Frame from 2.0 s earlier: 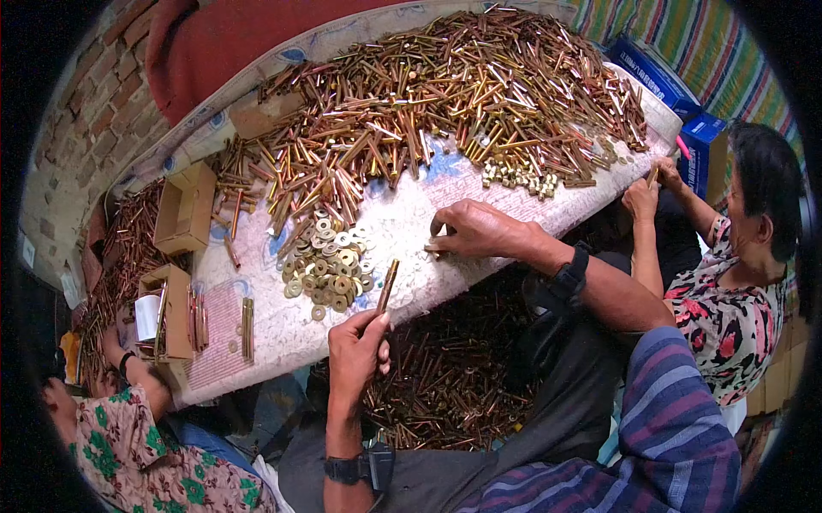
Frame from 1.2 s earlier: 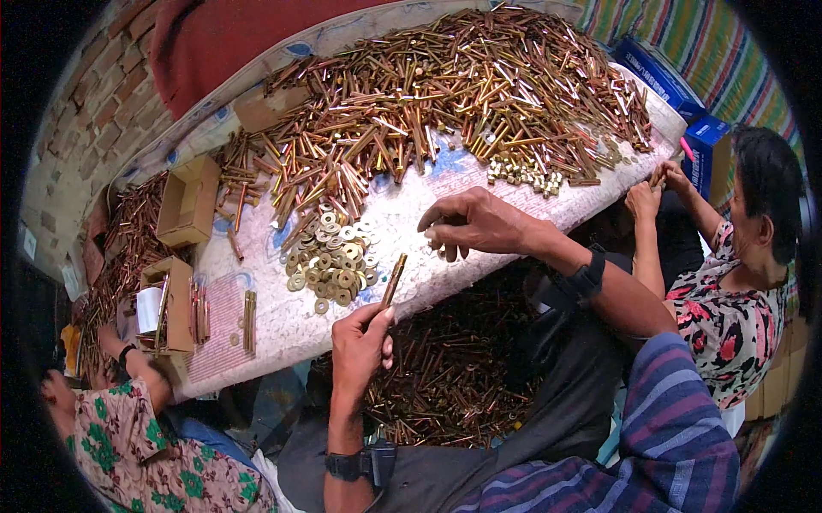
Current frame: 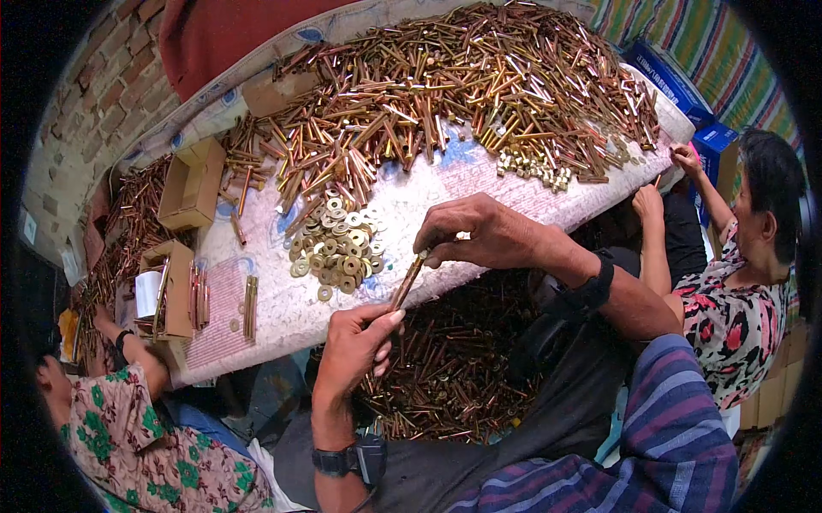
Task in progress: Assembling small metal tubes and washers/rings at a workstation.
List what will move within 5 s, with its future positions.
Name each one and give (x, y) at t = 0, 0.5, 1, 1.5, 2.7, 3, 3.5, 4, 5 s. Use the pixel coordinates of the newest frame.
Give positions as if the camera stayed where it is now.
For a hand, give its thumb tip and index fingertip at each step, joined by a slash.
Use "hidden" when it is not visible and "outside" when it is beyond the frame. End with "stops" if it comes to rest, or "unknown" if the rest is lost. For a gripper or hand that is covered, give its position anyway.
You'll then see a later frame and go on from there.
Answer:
brass bolt with sleeve: (406, 285) (409, 292) (403, 297) (412, 299) (443, 324) hidden hidden hidden hidden
small brass cone nut: (424, 254) hidden hidden hidden (470, 304) hidden hidden hidden hidden
long brass bolt: hidden hidden hidden hidden hidden (416, 145) (369, 285) (342, 281) (388, 285)
left hand: (398, 317)/(405, 321) (395, 317)/(396, 325) (396, 321)/(397, 321) (400, 322)/(400, 321) (431, 341)/(423, 335) (428, 334)/(416, 323) (394, 285)/(415, 301) (353, 289)/(372, 300) (395, 302)/(397, 304)
right hand: (433, 262)/(425, 247) (426, 267)/(447, 254) (426, 268)/(447, 261) (423, 273)/(446, 269) (402, 163)/(434, 171) (417, 156)/(431, 170) (412, 301)/(416, 295) (380, 217)/(381, 205) (390, 253)/(392, 261)

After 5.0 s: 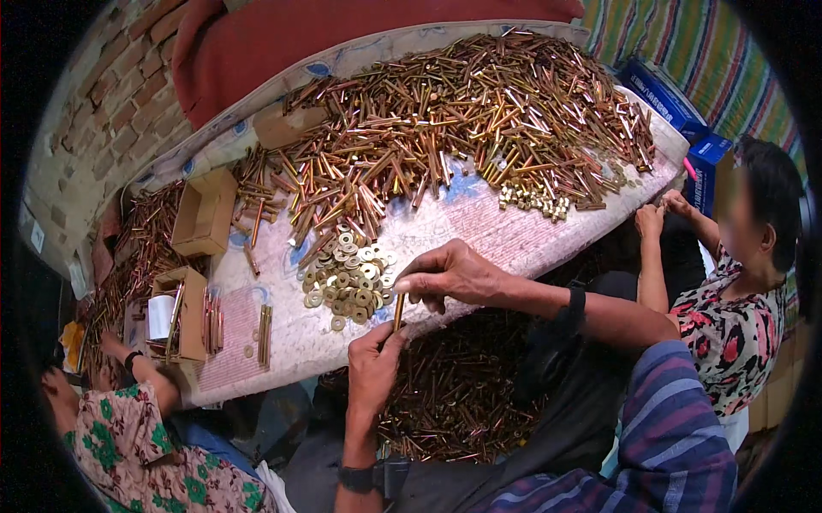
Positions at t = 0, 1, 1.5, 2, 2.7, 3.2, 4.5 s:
flat brass washer: (402, 286) (395, 325) (402, 326) (405, 330) hidden hidden hidden
copper-coloured sleeve tube: hidden (430, 185) (437, 259) (423, 297) (410, 305) (413, 304) (413, 315)
small brass cone nut: hidden hidden hidden hidden (463, 250) (450, 270) (431, 295)
left hand: (405, 331)/(406, 333) (403, 329)/(408, 329) (404, 333)/(416, 330) (410, 336)/(415, 329) (408, 332)/(412, 328) (408, 332)/(412, 326) (397, 345)/(404, 338)
right hand: (401, 285)/(402, 292) (448, 194)/(451, 199) (463, 232)/(458, 239) (434, 274)/(440, 279) (464, 258)/(461, 245) (449, 265)/(448, 263) (442, 301)/(428, 291)

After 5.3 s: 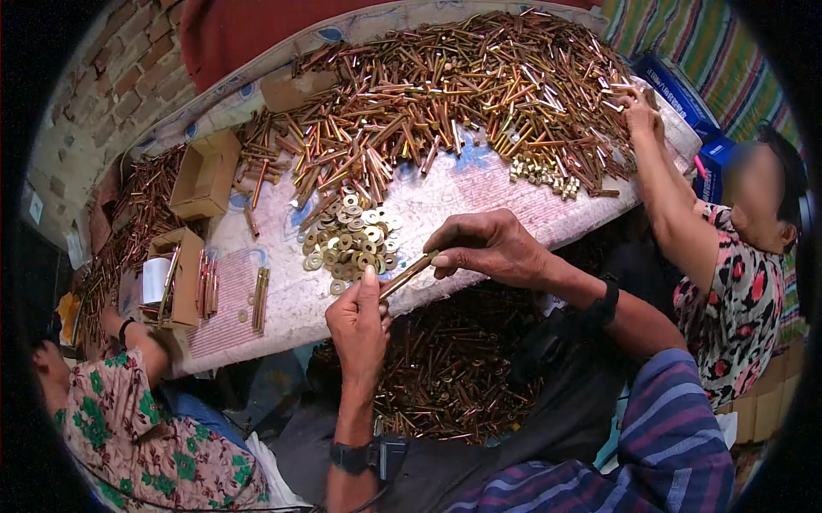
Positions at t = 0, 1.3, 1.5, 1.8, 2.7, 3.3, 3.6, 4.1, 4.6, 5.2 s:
copper-coloured sleeve tube: (406, 276) (400, 290) (399, 293) (402, 295) (399, 306) (406, 306) (405, 300) (406, 300) (408, 298) (398, 293)
small brass cone nut: (434, 256) (426, 276) (425, 275) (428, 278) hidden hidden hidden hidden hidden hidden
left hand: (369, 271)/(390, 291) (366, 279)/(378, 303) (366, 283)/(378, 306) (372, 285)/(381, 307) (368, 287)/(375, 315) (370, 283)/(380, 314) (369, 279)/(382, 307) (370, 281)/(383, 310) (372, 279)/(386, 307) (363, 273)/(378, 298)
right hand: (440, 260)/(431, 254) (439, 279)/(436, 267) (437, 284)/(434, 271) (441, 286)/(436, 272) (436, 300)/(449, 283) (437, 300)/(456, 293) (438, 288)/(455, 290) (436, 289)/(452, 290) (436, 287)/(453, 294) (429, 276)/(447, 283)

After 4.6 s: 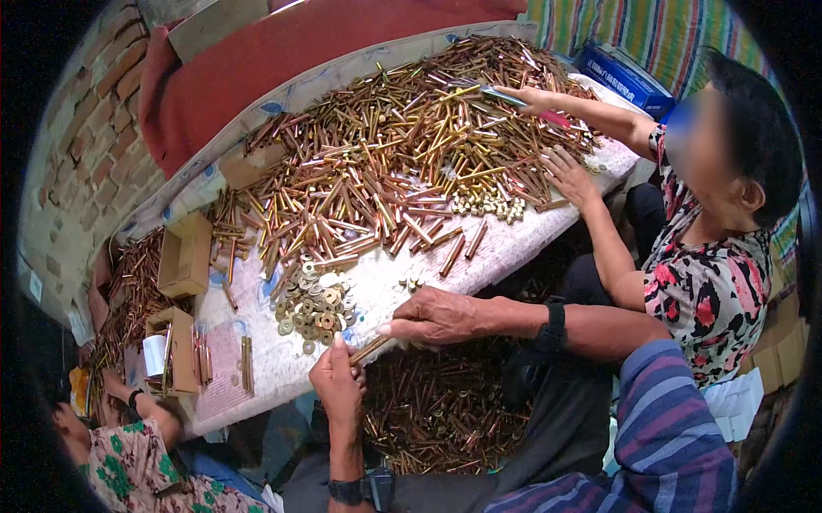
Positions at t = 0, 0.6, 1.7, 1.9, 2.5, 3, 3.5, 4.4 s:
left hand: (335, 335)/(353, 358) (327, 331)/(346, 351) (329, 333)/(349, 352) (334, 336)/(355, 355) (375, 350)/(378, 358) (383, 352)/(380, 352) (387, 346)/(371, 329) (348, 345)/(357, 356)
right hand: (387, 334)/(409, 337) (380, 326)/(403, 328) (385, 329)/(394, 322) (389, 332)/(408, 331) (414, 289)/(431, 291) (490, 186)/(487, 177) (428, 270)/(426, 260) (361, 283)/(355, 270)

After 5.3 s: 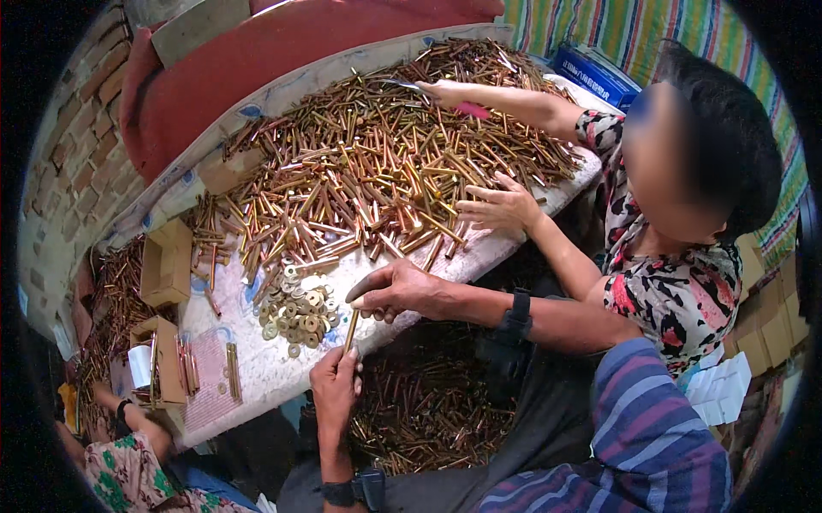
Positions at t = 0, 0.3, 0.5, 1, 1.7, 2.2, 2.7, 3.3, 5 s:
long brass bolt: (351, 332) (358, 336) (370, 330) (356, 331) (367, 329) (368, 347) (366, 343) (365, 342) hidden
flat brass washer: (357, 305) (363, 312) (364, 353) (356, 351) (364, 352) (367, 358) hidden hidden hidden
copper-coloured sleeve tube: hidden hidden hidden (386, 252) (375, 277) (373, 311) (367, 337) (365, 336) (381, 338)
left hand: (353, 350)/(360, 360) (360, 354)/(367, 357) (368, 356)/(375, 357) (362, 353)/(368, 361) (368, 356)/(375, 359) (373, 362)/(378, 372) (370, 365)/(380, 373) (368, 363)/(377, 369) (376, 363)/(375, 369)
right hand: (358, 304)/(352, 304) (364, 314)/(359, 316) (370, 350)/(370, 345) (396, 268)/(411, 257) (375, 288)/(377, 292) (371, 332)/(373, 330) (382, 307)/(383, 295) (379, 299)/(382, 290) (418, 290)/(401, 280)

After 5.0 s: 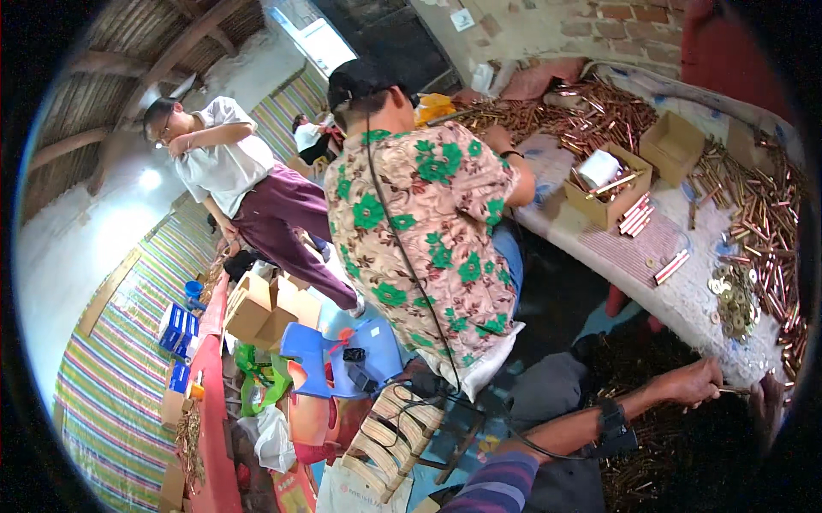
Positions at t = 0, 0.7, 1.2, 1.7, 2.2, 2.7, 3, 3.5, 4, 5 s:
copper-coloured sleeve tube: (735, 390) (718, 392) (719, 404) (717, 410) (718, 412) (704, 433) hidden hidden hidden hidden
long brass bolt: hidden hidden hidden hidden hidden hidden hidden (773, 385) (733, 353) (728, 362)
left hand: (714, 396)/(707, 397) (706, 399)/(702, 404) (709, 407)/(704, 409) (706, 412)/(704, 414) (708, 415)/(706, 415) (696, 429)/(697, 418) (689, 445)/(694, 425) (719, 420)/(723, 408) (711, 377)/(708, 383) (704, 381)/(700, 385)
right hand: (755, 399)/(761, 379) (742, 390)/(740, 407) (743, 403)/(740, 417) (738, 410)/(738, 420) (745, 414)/(743, 426) unknown

